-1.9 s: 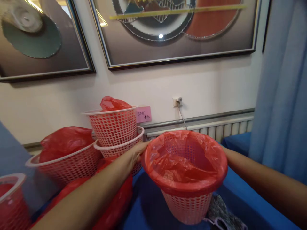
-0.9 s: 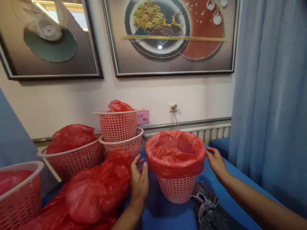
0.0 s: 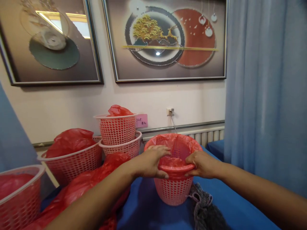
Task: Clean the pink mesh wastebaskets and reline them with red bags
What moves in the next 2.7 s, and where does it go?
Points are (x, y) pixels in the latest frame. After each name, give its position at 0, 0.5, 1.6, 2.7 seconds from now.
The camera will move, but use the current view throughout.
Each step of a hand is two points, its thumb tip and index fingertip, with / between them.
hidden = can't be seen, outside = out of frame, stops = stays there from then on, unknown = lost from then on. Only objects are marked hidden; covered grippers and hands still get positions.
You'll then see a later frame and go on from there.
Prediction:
pink mesh wastebasket: (173, 176) (170, 176) (169, 175) (180, 158)
red plastic bin liner: (174, 153) (170, 152) (168, 153) (181, 138)
left hand: (171, 180)/(173, 159) (172, 180)/(165, 171) (155, 172)/(152, 165) (161, 204)/(162, 208)
right hand: (186, 175)/(194, 174) (193, 154)/(188, 147) (189, 154)/(186, 149) (196, 148)/(197, 147)

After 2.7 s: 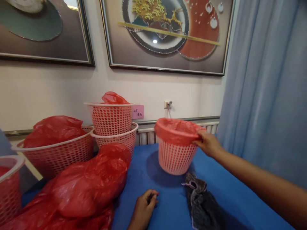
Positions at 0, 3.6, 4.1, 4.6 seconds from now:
pink mesh wastebasket: (177, 149) (198, 137) stops
red plastic bin liner: (179, 130) (199, 125) stops
right hand: (194, 141)/(195, 139) (173, 217)/(167, 218) (173, 220)/(167, 221) (171, 220)/(166, 222)

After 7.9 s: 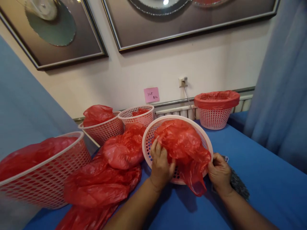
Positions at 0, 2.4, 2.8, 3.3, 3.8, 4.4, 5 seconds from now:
pink mesh wastebasket: (177, 149) (179, 152) (179, 153) (187, 140) (182, 136) (181, 138) (180, 135)
crumpled red plastic bag: (182, 147) (114, 137) stops
gray cleaning cloth: (237, 182) (237, 182) (237, 182) (237, 182) (214, 170) (203, 166) (178, 140)
left hand: (171, 157)/(169, 143) (123, 131)/(120, 129) (128, 154)/(123, 142) (187, 157)/(179, 141) (173, 151)/(174, 147) (172, 159)/(173, 155) (169, 158)/(174, 157)
right hand: (205, 156)/(207, 163) (204, 155)/(207, 161) (205, 156)/(208, 162) (186, 172)/(186, 173) (220, 165)/(222, 160) (211, 170)/(204, 161) (178, 152)/(175, 138)

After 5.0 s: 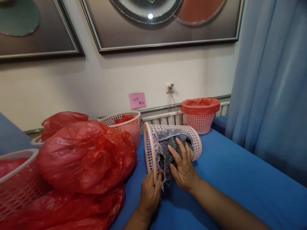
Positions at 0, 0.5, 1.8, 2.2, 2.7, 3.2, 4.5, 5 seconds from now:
pink mesh wastebasket: (171, 144) (168, 146) (168, 149) (172, 148) (173, 150) (176, 146) (169, 151) (172, 151)
gray cleaning cloth: (169, 151) (176, 148) (189, 143) (202, 141) (191, 145) (189, 157) (190, 151) (197, 153)
left hand: (161, 174)/(166, 172) (166, 176)/(170, 168) (171, 180)/(175, 177) (172, 182)/(177, 179) (178, 179)/(186, 176) (166, 184)/(166, 168) (171, 190)/(180, 174) (176, 186)/(183, 175)
right hand: (171, 165)/(167, 149) (170, 168)/(171, 150) (183, 155)/(182, 144) (201, 138)/(202, 132) (191, 153)/(188, 142) (175, 192)/(168, 176) (182, 167)/(180, 155) (191, 150)/(193, 139)

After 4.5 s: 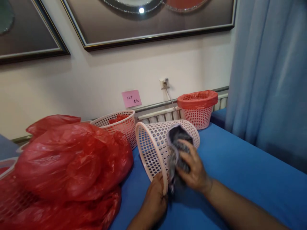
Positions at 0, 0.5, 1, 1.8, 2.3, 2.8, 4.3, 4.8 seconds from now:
gray cleaning cloth: (178, 152) (189, 152) (199, 148) (198, 151) (199, 147) (186, 159) (195, 155) (175, 174)
left hand: (169, 191)/(178, 174) (174, 187)/(181, 174) (175, 188)/(180, 174) (176, 192)/(180, 177) (169, 193)/(183, 173) (176, 185)/(186, 175) (175, 185)/(182, 172) (165, 199)/(167, 170)
right hand: (178, 167)/(174, 154) (188, 147)/(189, 135) (198, 137)/(198, 129) (198, 138)/(199, 131) (199, 137)/(199, 130) (188, 155)/(183, 143) (195, 143)/(193, 135) (175, 195)/(167, 180)

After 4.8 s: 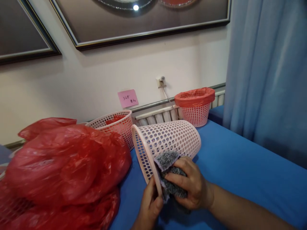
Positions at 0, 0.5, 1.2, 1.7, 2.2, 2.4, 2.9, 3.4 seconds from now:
pink mesh wastebasket: (166, 149) (160, 157) (162, 150) (164, 145) (167, 144) (163, 143) (167, 143) (172, 142)
gray cleaning cloth: (171, 174) (196, 150) (185, 161) (177, 171) (179, 155) (192, 149) (195, 143) (170, 180)
left hand: (162, 201)/(165, 170) (173, 194)/(175, 172) (170, 184)/(162, 163) (149, 176)/(147, 159) (154, 181)/(157, 180) (155, 182)/(158, 181) (157, 188)/(163, 187) (162, 188)/(167, 184)
right hand: (172, 196)/(163, 181) (197, 135)/(195, 131) (185, 153)/(181, 141) (178, 169)/(173, 156) (180, 147)/(176, 139) (192, 138)/(191, 132) (195, 135)/(195, 129) (170, 187)/(161, 169)

